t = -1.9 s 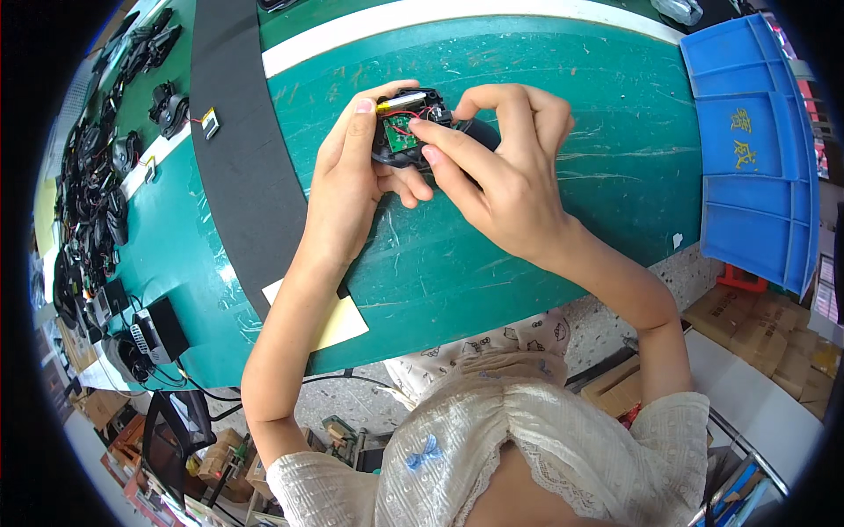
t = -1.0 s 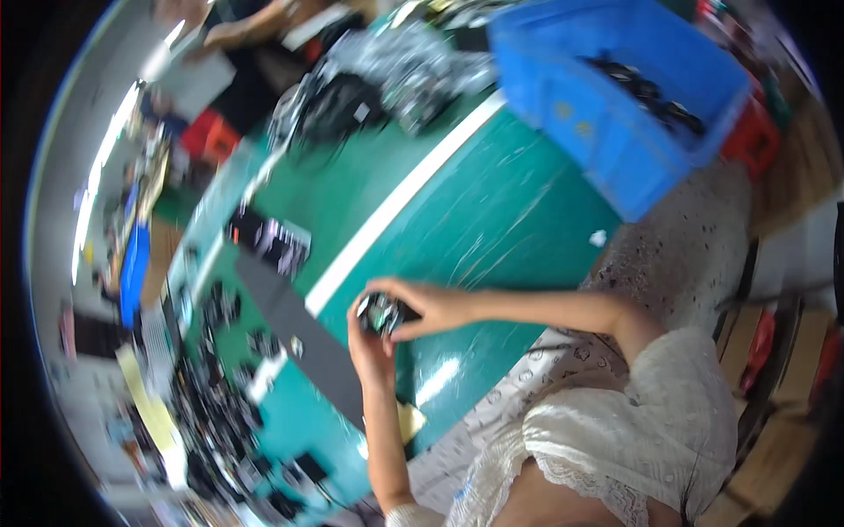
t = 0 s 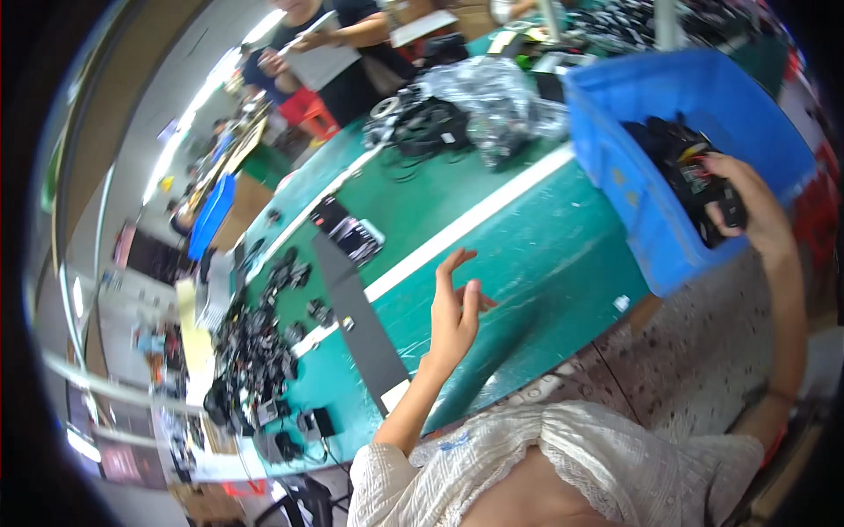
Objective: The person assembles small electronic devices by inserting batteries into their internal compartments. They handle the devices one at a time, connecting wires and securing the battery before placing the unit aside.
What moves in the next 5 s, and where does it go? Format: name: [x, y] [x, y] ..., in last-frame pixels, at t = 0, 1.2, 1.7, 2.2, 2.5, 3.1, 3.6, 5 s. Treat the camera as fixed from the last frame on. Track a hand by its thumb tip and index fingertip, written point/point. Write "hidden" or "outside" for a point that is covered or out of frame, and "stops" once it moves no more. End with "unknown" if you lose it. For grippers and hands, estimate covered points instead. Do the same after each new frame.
black device with wired battery: [320, 312] [320, 312] [333, 318] [310, 298] [283, 303] [405, 307] [423, 288] [442, 292]
bunch of black wired devices: hidden hidden hidden hidden hidden [279, 367] [279, 367] [319, 359]
left hand: [474, 282]/[460, 251] [363, 237]/[341, 234] [336, 298]/[312, 299] [318, 293]/[304, 287] [272, 312]/[273, 299] [400, 295]/[396, 281] [424, 295]/[423, 283] [331, 355]/[315, 351]
right hand: [714, 152]/[706, 174] [481, 312]/[481, 312] [471, 311]/[472, 311] [471, 309]/[470, 310] [437, 304]/[431, 288] [430, 312]/[428, 280] [449, 265]/[447, 255] [455, 275]/[454, 269]

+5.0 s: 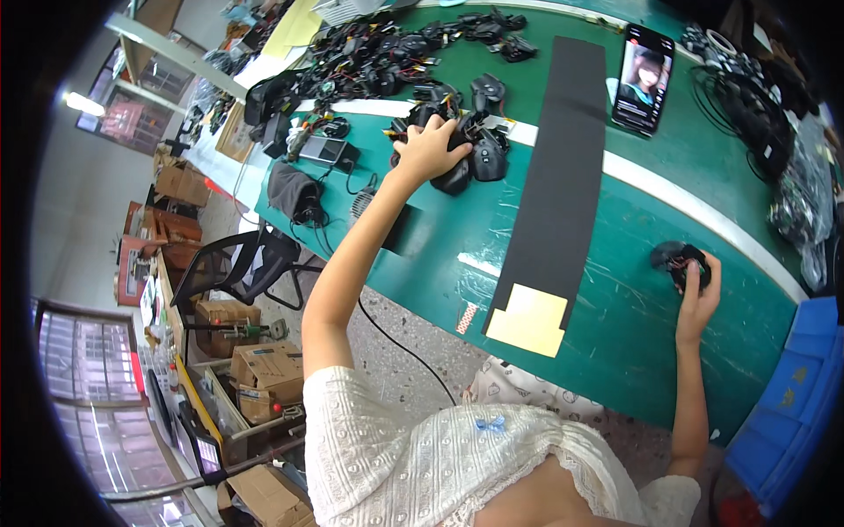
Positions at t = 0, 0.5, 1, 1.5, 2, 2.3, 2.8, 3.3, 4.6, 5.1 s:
black device with wired battery: [682, 263] [677, 264] [679, 266] [676, 282] [657, 250] [651, 240] [656, 231] [655, 232] [670, 267] [652, 274]
bunch of black wired devices: [452, 142] [468, 168] stops
left hand: [471, 152]/[451, 128] [422, 101]/[410, 98] [450, 139]/[433, 120] [666, 299]/[672, 258] [647, 256]/[650, 238] [641, 234]/[644, 227] [637, 224]/[639, 222] [645, 232]/[641, 234] [650, 270]/[652, 229] [635, 230]/[628, 248]
right hand: [695, 261]/[695, 251] [687, 258]/[687, 250] [684, 265]/[689, 247] [682, 273]/[682, 259] [655, 291]/[658, 278] [681, 277]/[667, 269] [684, 279]/[689, 271] [673, 281]/[680, 273] [677, 277]/[677, 290] [662, 289]/[660, 307]

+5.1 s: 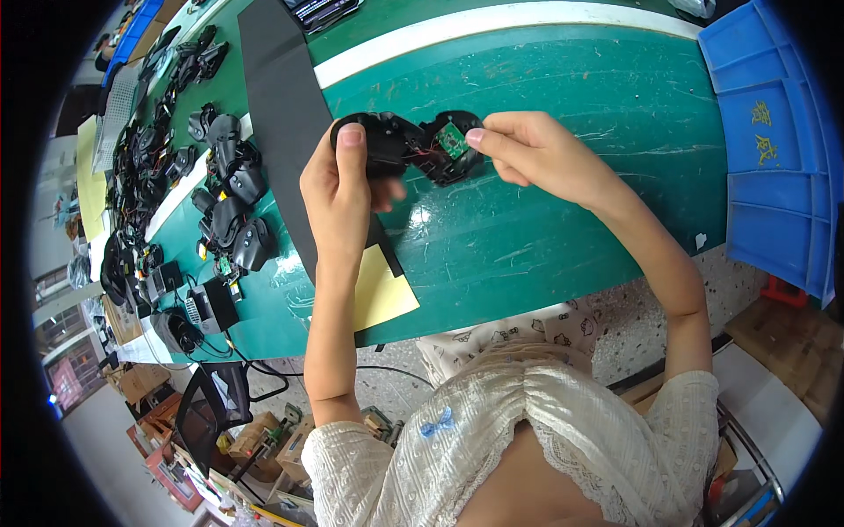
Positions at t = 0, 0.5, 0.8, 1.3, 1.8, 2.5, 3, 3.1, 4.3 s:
black device with wired battery: [422, 145] [418, 135] [429, 144] [435, 157] [421, 135] [459, 135] [433, 121] [424, 109] [536, 81]
left hand: [351, 123]/[383, 140] [346, 118]/[385, 141] [356, 122]/[401, 145] [396, 131]/[429, 146] [356, 123]/[401, 132] [432, 162]/[421, 124] [398, 131]/[378, 82] [404, 120]/[380, 64] [513, 127]/[501, 72]
right hand: [470, 144]/[491, 162] [476, 128]/[477, 146] [468, 148]/[451, 105] [461, 163]/[463, 141] [473, 139]/[484, 125] [495, 105]/[493, 91] [483, 127]/[489, 107] [489, 131]/[500, 112] [539, 98]/[516, 96]

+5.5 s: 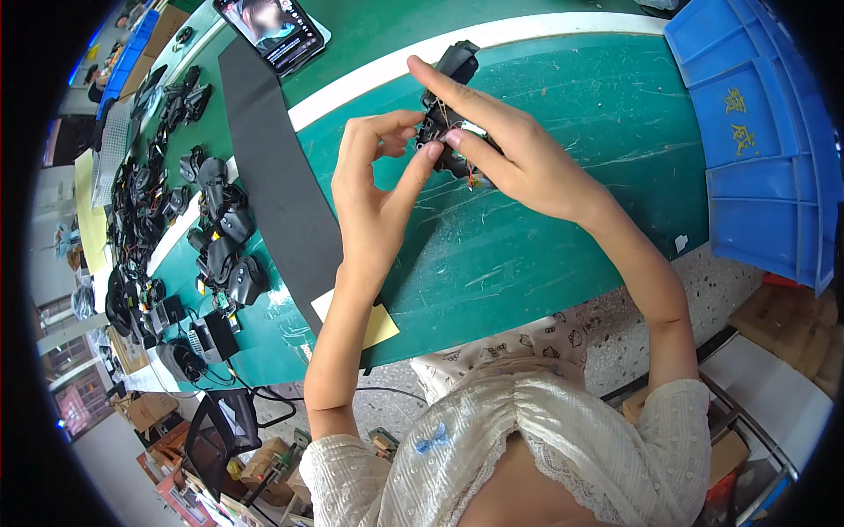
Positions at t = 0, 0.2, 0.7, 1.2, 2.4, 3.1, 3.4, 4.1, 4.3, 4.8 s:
black device with wired battery: [450, 128] [448, 135] [448, 131] [456, 130] [433, 160] [459, 147] [460, 155] stops
left hand: [433, 150]/[418, 122] [431, 149]/[417, 127] [419, 139]/[408, 126] [423, 134]/[415, 124] [441, 149]/[426, 134] [434, 143]/[410, 102] [422, 141]/[419, 119] [410, 132]/[414, 115] [405, 131]/[410, 116] [405, 132]/[410, 124]
right hand: [453, 134]/[418, 66] [447, 151]/[416, 73] [445, 131]/[478, 58] [460, 107]/[478, 67] [452, 112]/[447, 92] [466, 109]/[457, 100] [461, 119]/[455, 105] [463, 121]/[458, 108] [465, 117]/[460, 104] [458, 124]/[460, 105]

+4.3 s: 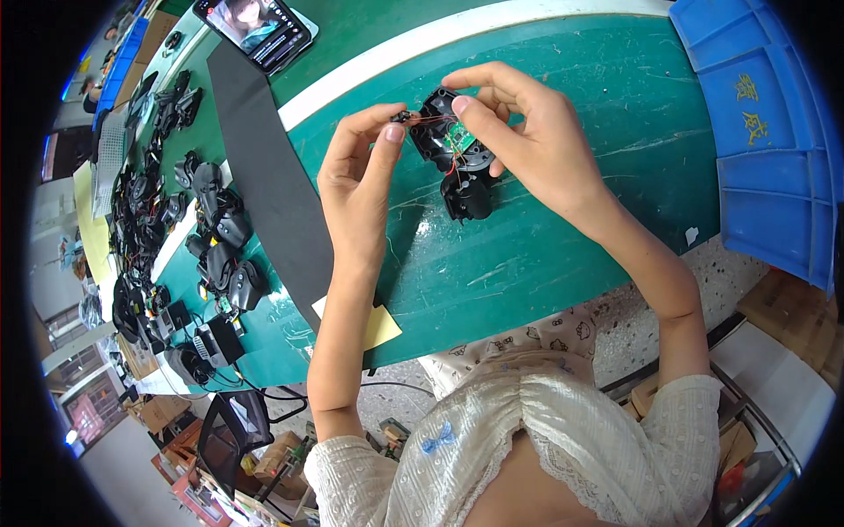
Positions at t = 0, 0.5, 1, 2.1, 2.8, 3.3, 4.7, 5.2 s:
left hand: [395, 125]/[401, 109] [395, 127]/[401, 118] [410, 132]/[414, 110] [399, 133]/[403, 120] [417, 137]/[417, 102] [412, 138]/[410, 110] [405, 132]/[406, 110] [396, 130]/[405, 121]
right hand: [459, 108]/[454, 93] [451, 116]/[454, 95] [454, 111]/[453, 96] [447, 122]/[446, 107] [450, 120]/[447, 106] [448, 123]/[445, 106] [459, 102]/[456, 89] [455, 112]/[455, 97]

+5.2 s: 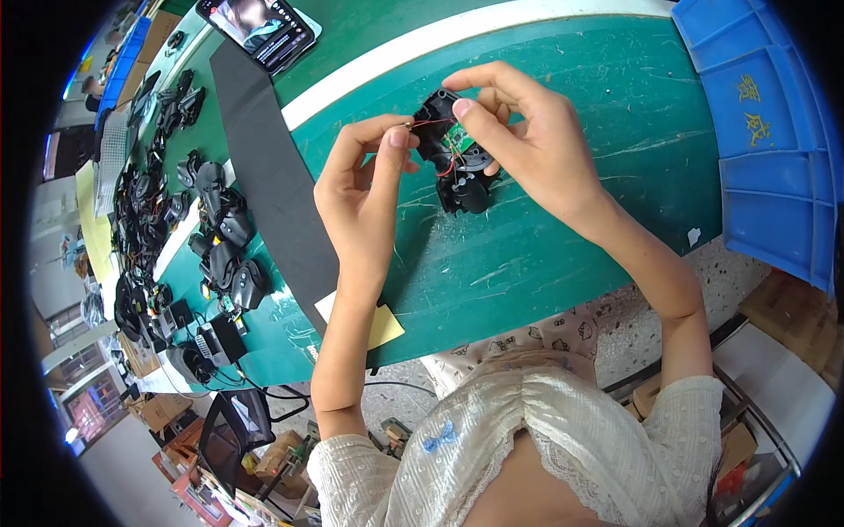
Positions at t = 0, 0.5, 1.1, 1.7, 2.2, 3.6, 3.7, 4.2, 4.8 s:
left hand: [398, 131]/[407, 121] [417, 137]/[407, 110] [410, 139]/[396, 121] [393, 130]/[397, 116] [416, 145]/[407, 124] [395, 139]/[411, 119] [396, 139]/[416, 120] [401, 135]/[403, 117] [407, 138]/[407, 124]
right hand: [457, 113]/[457, 98] [460, 109]/[457, 94] [454, 121]/[454, 104] [449, 130]/[450, 112] stops

